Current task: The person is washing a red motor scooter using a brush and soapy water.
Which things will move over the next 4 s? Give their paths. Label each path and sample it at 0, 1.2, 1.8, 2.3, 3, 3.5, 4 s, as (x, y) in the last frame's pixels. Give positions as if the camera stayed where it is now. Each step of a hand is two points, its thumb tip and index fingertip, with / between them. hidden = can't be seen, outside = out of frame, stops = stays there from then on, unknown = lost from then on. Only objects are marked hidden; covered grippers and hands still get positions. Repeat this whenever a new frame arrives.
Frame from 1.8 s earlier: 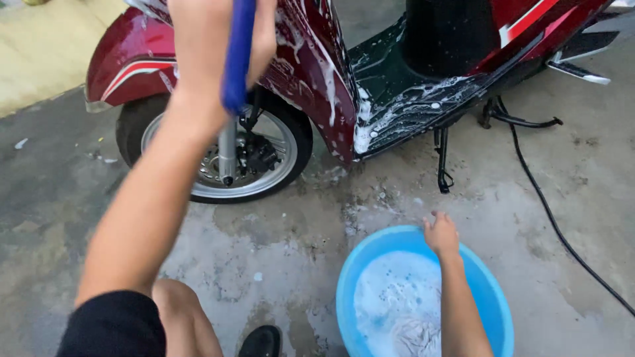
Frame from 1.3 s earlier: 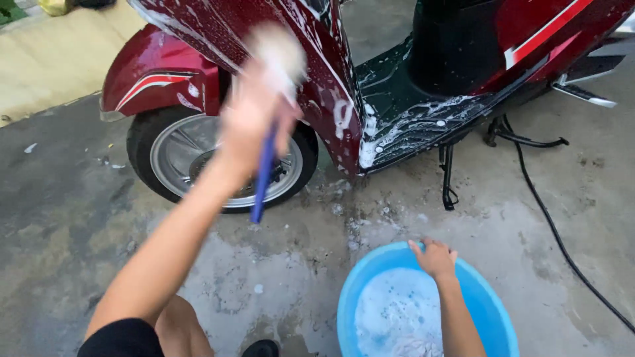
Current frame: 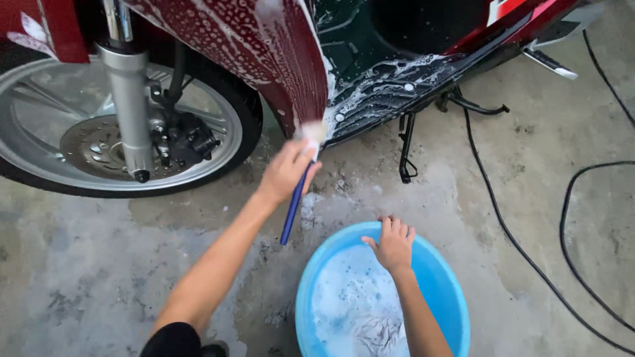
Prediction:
blue-handled scrub brush: (302, 178) outside outside (208, 153) (299, 188) (354, 186) (365, 175)
left hand: (318, 163)/(312, 146) (17, 43)/outside outside (251, 130)/(226, 107) (318, 175)/(311, 159) (350, 169)/(354, 164) (370, 167)/(372, 161)
right hand: (363, 238)/(382, 217) (364, 236)/(381, 215) (362, 233)/(377, 212) (364, 235)/(381, 215) (365, 243)/(381, 213) (360, 246)/(375, 215) (366, 245)/(373, 232)

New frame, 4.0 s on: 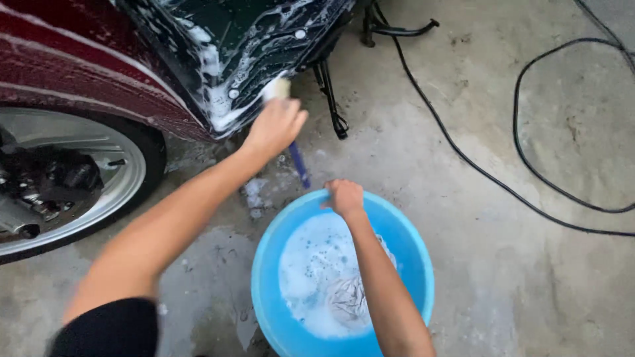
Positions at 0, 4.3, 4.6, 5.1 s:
blue-handled scrub brush: (290, 134) (323, 138) (264, 230) (279, 263)
light blue plastic basin: (342, 278) (342, 278) (332, 243) (284, 254)
left hand: (292, 124)/(292, 117) (330, 147)/(316, 142) (277, 219)/(267, 226) (292, 266)/(284, 264)
right hand: (323, 207)/(328, 192) (398, 252)/(414, 252) (393, 259)/(400, 254) (354, 255)/(362, 251)

